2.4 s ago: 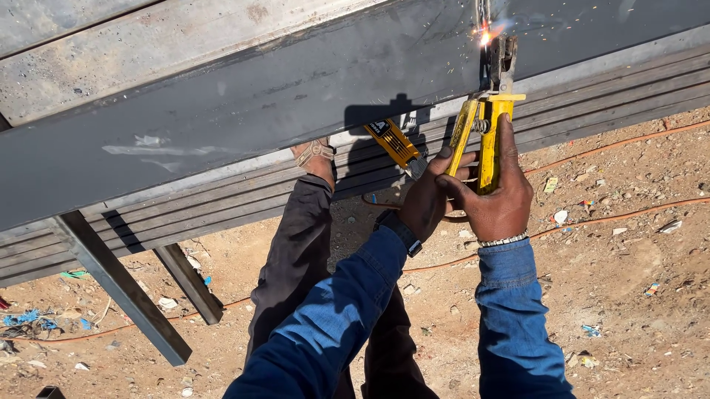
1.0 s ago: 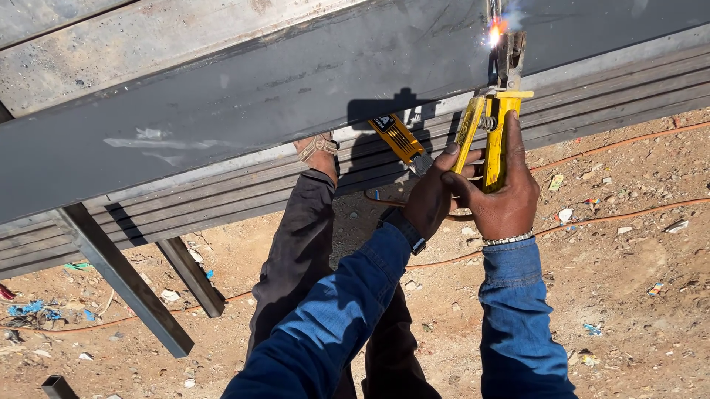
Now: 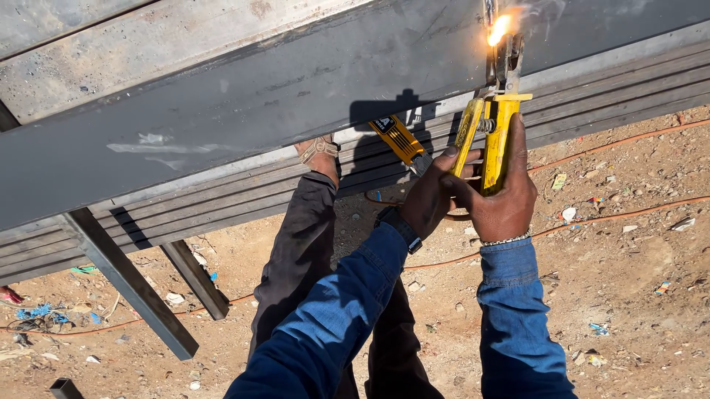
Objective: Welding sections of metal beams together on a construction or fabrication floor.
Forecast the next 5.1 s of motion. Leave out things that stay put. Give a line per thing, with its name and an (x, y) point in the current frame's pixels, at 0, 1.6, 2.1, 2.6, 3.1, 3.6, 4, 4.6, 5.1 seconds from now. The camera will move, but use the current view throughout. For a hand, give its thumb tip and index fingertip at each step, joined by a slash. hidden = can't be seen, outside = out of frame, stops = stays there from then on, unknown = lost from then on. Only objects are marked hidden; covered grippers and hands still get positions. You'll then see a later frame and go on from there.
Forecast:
yellow electrode holder: (498, 111) hidden (575, 351) (571, 337) (553, 327) (567, 356) (511, 367) outside outside
long welding electrode rod: hidden hidden hidden hidden (436, 166) (485, 364) outside outside outside
left hand: (452, 153)/(482, 159) (402, 162)/(406, 157) (423, 173)/(424, 172) (413, 151)/(416, 147) (455, 203)/(469, 201) (523, 300)/(529, 280) outside outside outside

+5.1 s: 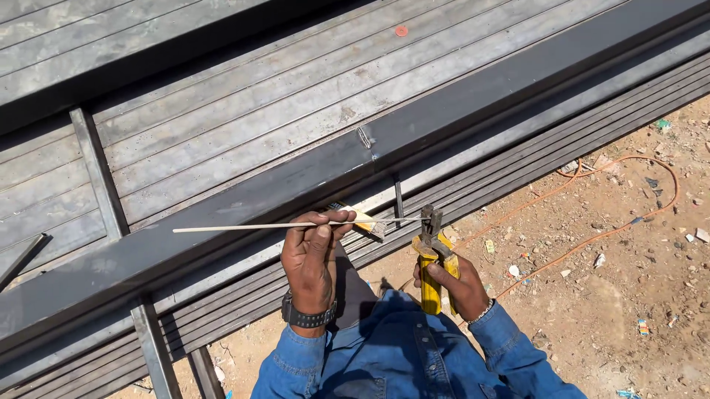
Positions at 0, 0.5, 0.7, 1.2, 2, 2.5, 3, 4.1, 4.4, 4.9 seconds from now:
yellow electrode holder: (434, 259) (430, 252) (428, 250) (465, 255) (452, 223) (438, 233) (456, 247) (431, 194) stops
long welding electrode rod: (302, 225) (299, 242) (295, 239) (360, 208) (348, 216) (366, 213) (374, 203) (392, 139) stops
left hand: (323, 229)/(327, 218) (339, 236)/(341, 228) (336, 233)/(339, 224) (327, 224)/(324, 220) (320, 234)/(307, 241) (316, 234)/(306, 241) (320, 210)/(308, 204) (417, 209)/(432, 209) stops
right hand: (433, 267)/(421, 260) (425, 261)/(420, 254) (421, 261)/(417, 250) (461, 262)/(454, 239) (457, 213)/(444, 228) (438, 231)/(433, 237) (452, 247)/(445, 241) (416, 219)/(431, 194) stops

